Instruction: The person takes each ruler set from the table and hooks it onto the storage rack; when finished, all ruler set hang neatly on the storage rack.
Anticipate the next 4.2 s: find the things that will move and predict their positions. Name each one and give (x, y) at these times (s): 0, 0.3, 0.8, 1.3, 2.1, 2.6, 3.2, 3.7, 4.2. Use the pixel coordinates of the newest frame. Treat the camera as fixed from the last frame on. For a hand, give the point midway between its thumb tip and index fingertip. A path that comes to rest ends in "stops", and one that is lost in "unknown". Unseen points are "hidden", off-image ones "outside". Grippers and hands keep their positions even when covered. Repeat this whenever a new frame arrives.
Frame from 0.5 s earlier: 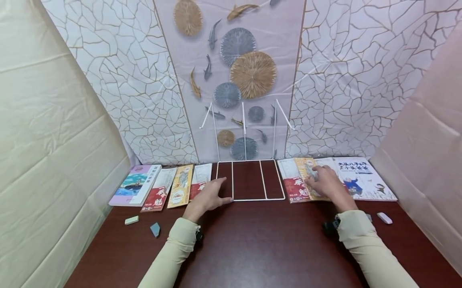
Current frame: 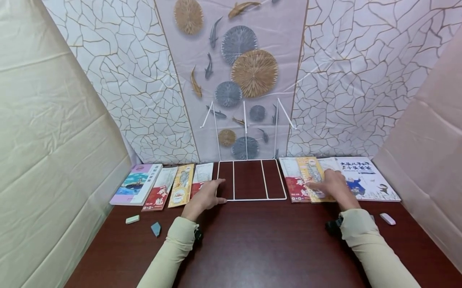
yellow ruler set packet: (315, 178) (315, 178) (316, 167) (292, 159) (290, 160) (290, 159) (284, 141) (283, 139) (278, 137)
right hand: (318, 183) (320, 181) (325, 163) (302, 161) (297, 162) (297, 159) (292, 143) (292, 140) (297, 155)

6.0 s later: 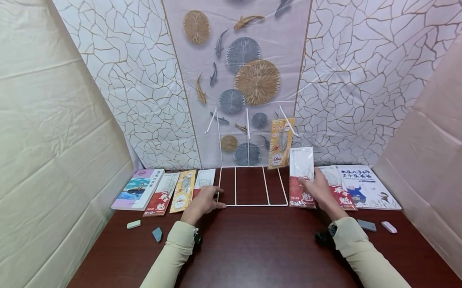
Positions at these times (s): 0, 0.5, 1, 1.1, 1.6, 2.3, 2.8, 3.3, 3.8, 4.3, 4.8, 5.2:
red and white ruler set packet: (302, 177) (306, 163) (305, 164) (302, 165) (296, 168) (288, 158) (287, 155) stops
red and white ruler set packet: (338, 188) (338, 188) (338, 188) (338, 188) (338, 188) (338, 188) (338, 188) (338, 188) (333, 186) (333, 186) (329, 176) (329, 154)
right hand: (306, 174) (307, 161) (303, 162) (300, 163) (295, 165) (290, 157) (291, 157) (303, 162) (333, 177) (334, 178) (332, 166) (331, 151)

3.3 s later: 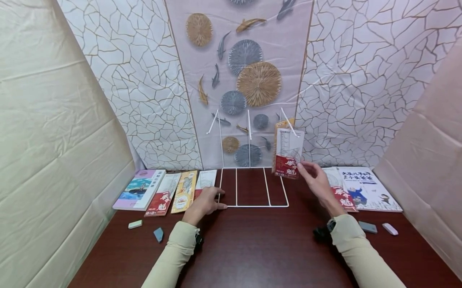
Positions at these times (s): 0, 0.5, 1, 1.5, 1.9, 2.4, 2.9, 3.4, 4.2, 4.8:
red and white ruler set packet: (339, 190) (334, 187) (334, 187) (330, 177) (331, 156) (316, 153) (270, 175) (256, 175) (252, 156) (252, 155)
right hand: (304, 164) (334, 179) (335, 179) (333, 167) (332, 152) (316, 148) (272, 167) (259, 167) (259, 151) (265, 159)

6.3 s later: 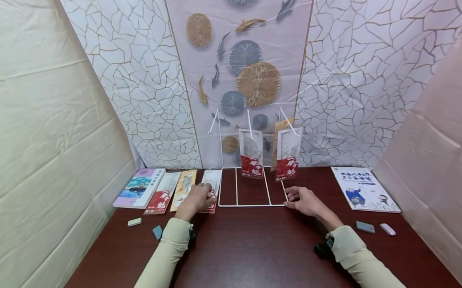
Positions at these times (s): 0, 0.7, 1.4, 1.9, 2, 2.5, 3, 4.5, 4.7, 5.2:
red and white ruler set packet: (209, 190) (211, 189) (226, 169) (248, 173) (249, 174) (250, 170) (249, 164) (251, 160) stops
yellow ruler set packet: (183, 188) (183, 188) (183, 188) (183, 188) (183, 188) (183, 188) (183, 188) (191, 190) (191, 191) (195, 185)
left hand: (218, 194) (212, 182) (229, 170) (249, 174) (251, 175) (252, 172) (251, 167) (198, 190) (198, 189) (194, 182)

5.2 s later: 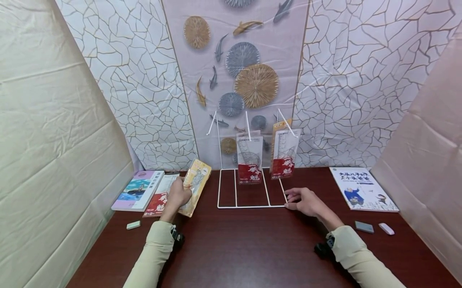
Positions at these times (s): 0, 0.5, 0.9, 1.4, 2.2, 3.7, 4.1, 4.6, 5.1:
yellow ruler set packet: (193, 187) (197, 171) (205, 167) (204, 165) (208, 165) (215, 150) stops
red and white ruler set packet: (160, 195) (160, 195) (160, 195) (160, 195) (160, 195) (160, 195) (162, 192) (171, 194) (175, 188)
left hand: (193, 184) (198, 169) (204, 166) (205, 166) (209, 165) (191, 173) (182, 195) (178, 194) (175, 183)

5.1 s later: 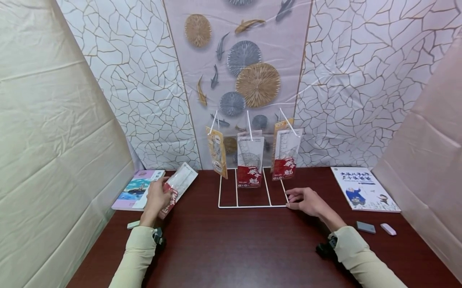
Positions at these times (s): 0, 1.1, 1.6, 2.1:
red and white ruler set packet: (176, 188) (200, 167) (210, 165) (211, 165)
left hand: (175, 183) (198, 168) (208, 166) (209, 166)

